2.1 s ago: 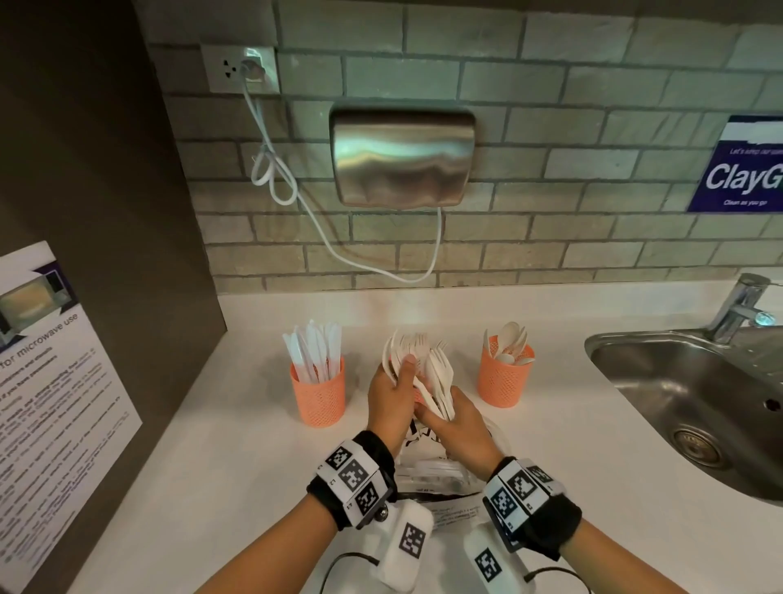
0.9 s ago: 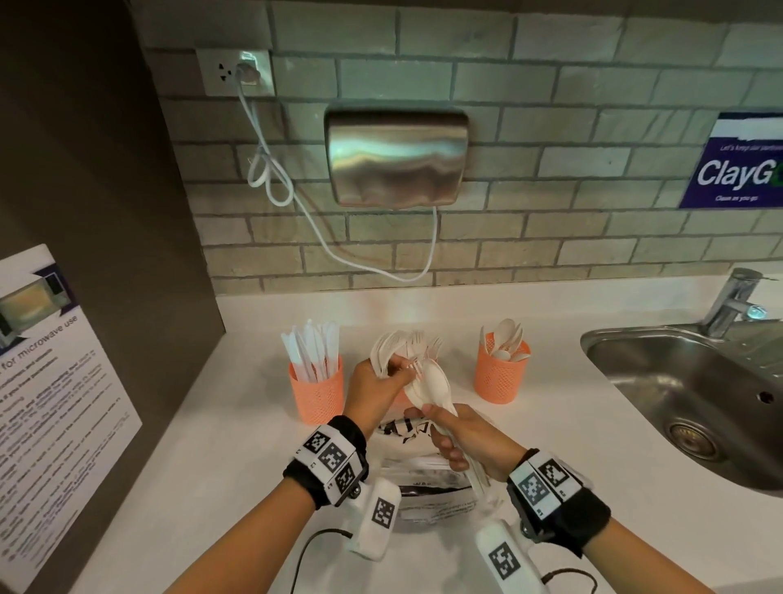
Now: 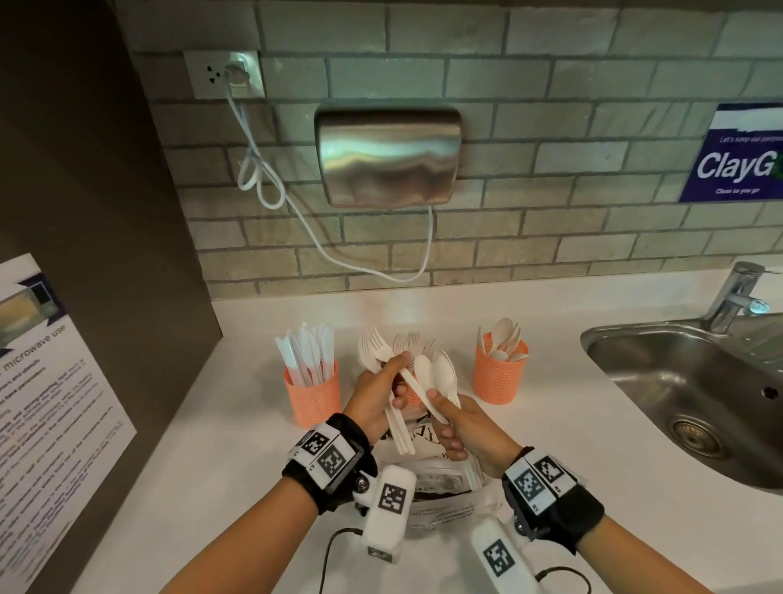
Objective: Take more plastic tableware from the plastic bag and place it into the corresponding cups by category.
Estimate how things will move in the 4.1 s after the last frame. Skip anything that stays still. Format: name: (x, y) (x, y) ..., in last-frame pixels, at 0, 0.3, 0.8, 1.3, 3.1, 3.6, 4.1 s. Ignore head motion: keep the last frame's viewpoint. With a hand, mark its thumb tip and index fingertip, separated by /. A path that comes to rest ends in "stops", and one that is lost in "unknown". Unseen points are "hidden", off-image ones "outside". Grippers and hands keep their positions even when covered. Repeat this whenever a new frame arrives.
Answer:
bunch of white plastic forks: (384, 386) (404, 374) (399, 296) (400, 328) hidden hidden hidden
bunch of white plastic spoons: (448, 398) (457, 403) (502, 388) (529, 390) (505, 350) hidden hidden
left hand: (408, 355)/(410, 368) (406, 344)/(416, 371) (414, 279)/(409, 297) (419, 327)/(408, 327) (399, 353)/(421, 326) unknown
right hand: (428, 387)/(426, 411) (435, 389)/(427, 414) (506, 349)/(478, 378) (534, 353)/(506, 381) (501, 320)/(482, 335) unknown

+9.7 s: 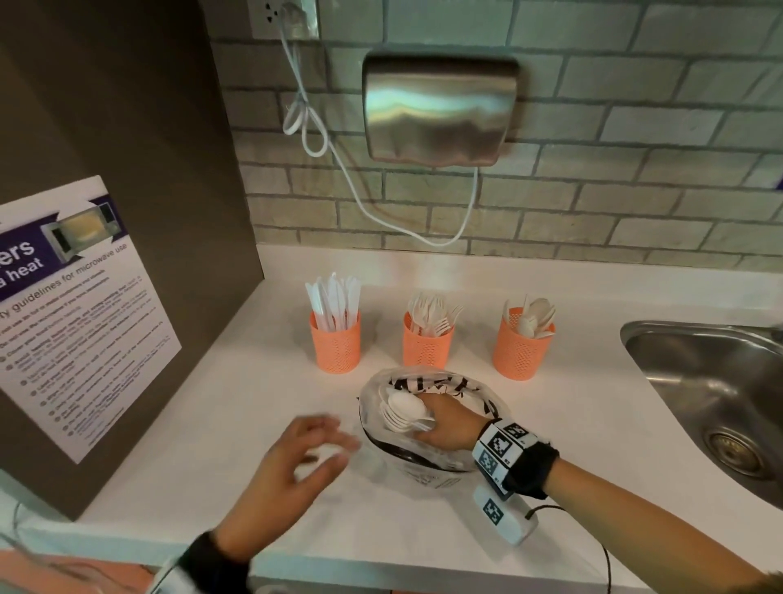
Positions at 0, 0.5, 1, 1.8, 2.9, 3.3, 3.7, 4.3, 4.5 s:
bundle of white plastic cutlery: hidden (428, 378) (468, 325) (447, 341) (453, 380) (454, 387) (466, 390) stops
bunch of white plastic knives: hidden hidden hidden hidden hidden (420, 348) (375, 354) (399, 376) (402, 367)

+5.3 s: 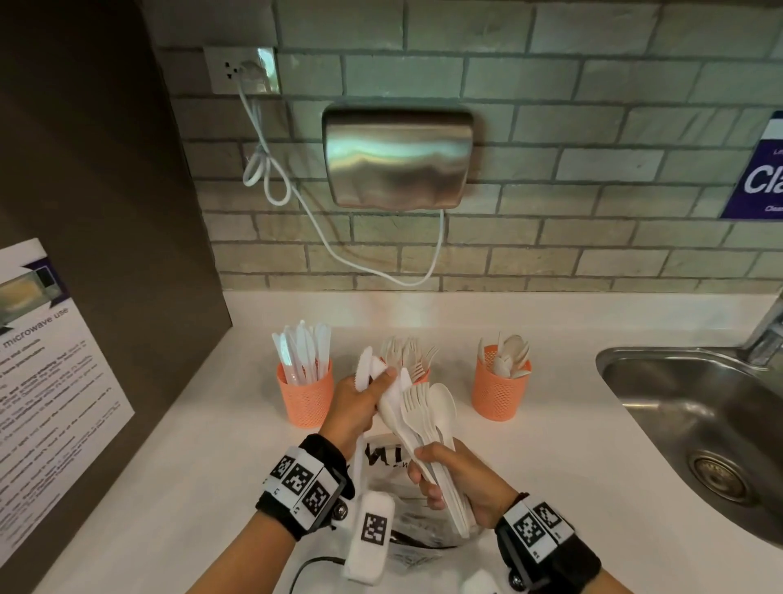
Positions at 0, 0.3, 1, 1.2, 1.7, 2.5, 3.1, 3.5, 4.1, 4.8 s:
bundle of white plastic cutlery: (438, 448) (439, 447) (441, 449) (446, 454) (451, 447) (410, 435) (442, 406) (454, 393) (441, 374) (441, 382)
bunch of white plastic knives: (363, 407) (342, 392) (357, 408) (367, 402) (366, 413) (329, 380) (298, 387) (292, 380) (288, 310) hidden
left hand: (389, 366)/(390, 380) (353, 342)/(370, 355) (399, 377)/(391, 392) (405, 385)/(401, 392) (396, 377)/(399, 383) (319, 344)/(336, 346) (273, 351)/(287, 366) (285, 338)/(286, 348) (293, 278)/(301, 306) (322, 300)/(333, 299)
right hand: (415, 454)/(407, 448) (417, 456)/(408, 447) (431, 462)/(413, 468) (437, 457)/(398, 452) (428, 444)/(378, 434) (414, 466)/(406, 466) (411, 406)/(415, 409) (429, 362)/(426, 373) (424, 350)/(420, 364) (422, 361)/(413, 369)

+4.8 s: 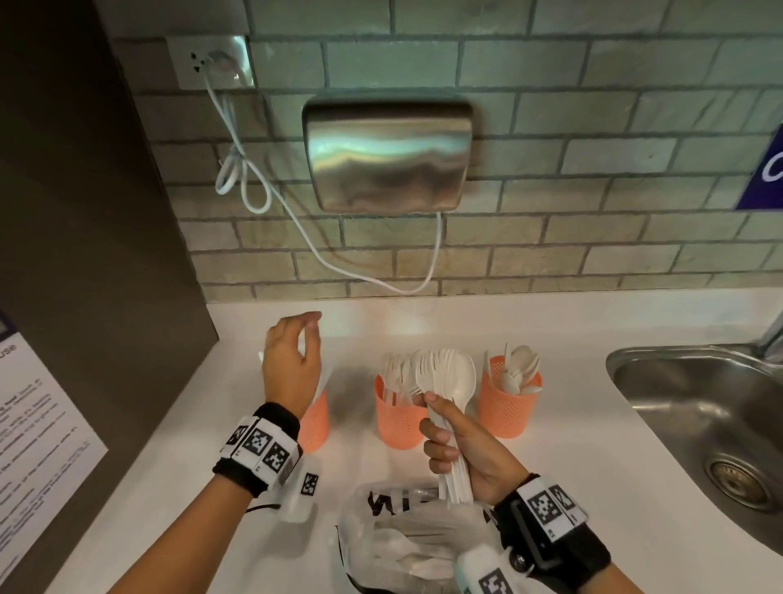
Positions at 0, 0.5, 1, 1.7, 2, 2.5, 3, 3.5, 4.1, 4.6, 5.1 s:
bundle of white plastic cutlery: (448, 416) (419, 430) (422, 442) (453, 437) (455, 427) (483, 420) (524, 403) (514, 398) stops
bunch of white plastic forks: hidden hidden hidden (382, 429) (354, 413) (365, 352) (399, 349) (395, 362) (390, 355) (394, 371) hidden
left hand: (310, 322)/(322, 319) (429, 399)/(411, 400) (407, 394)/(414, 388) (375, 389)/(396, 393) (348, 371)/(355, 364) (372, 326)/(381, 316) (408, 326)/(418, 321) (405, 355)/(411, 341) (401, 346)/(408, 336) (406, 357)/(411, 349) (418, 373)/(403, 324)
right hand: (424, 393)/(415, 401) (395, 418)/(385, 410) (409, 424)/(396, 418) (432, 415)/(412, 415) (432, 423)/(433, 432) (476, 390)/(462, 424) (525, 371)/(508, 399) (514, 368)/(499, 396) (518, 368)/(501, 396) stops

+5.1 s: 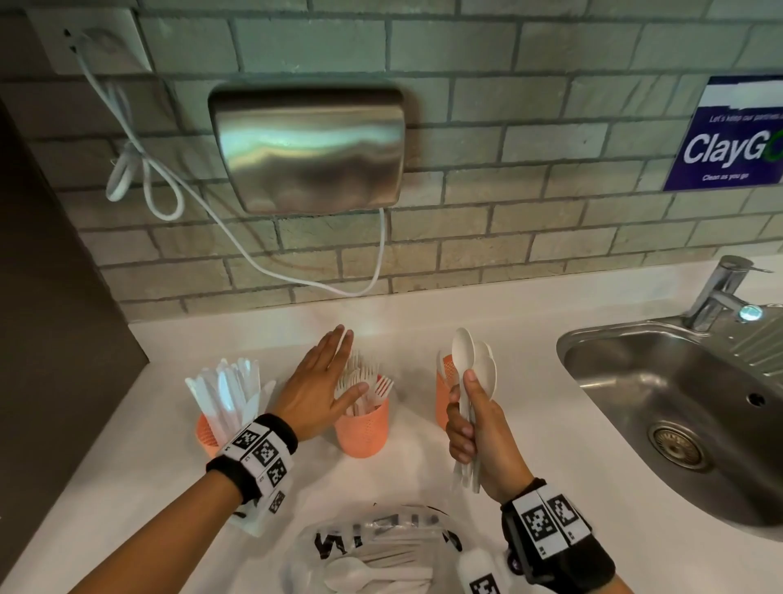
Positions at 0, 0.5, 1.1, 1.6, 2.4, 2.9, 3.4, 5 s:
bundle of white plastic cutlery: (470, 402) (462, 395) (475, 371) hidden hidden hidden hidden hidden
left hand: (365, 386)/(348, 332) (371, 401)/(369, 372) (339, 360)/(351, 355) unknown
right hand: (470, 369)/(454, 401) (461, 363)/(445, 396) (478, 333)/(457, 360) unknown

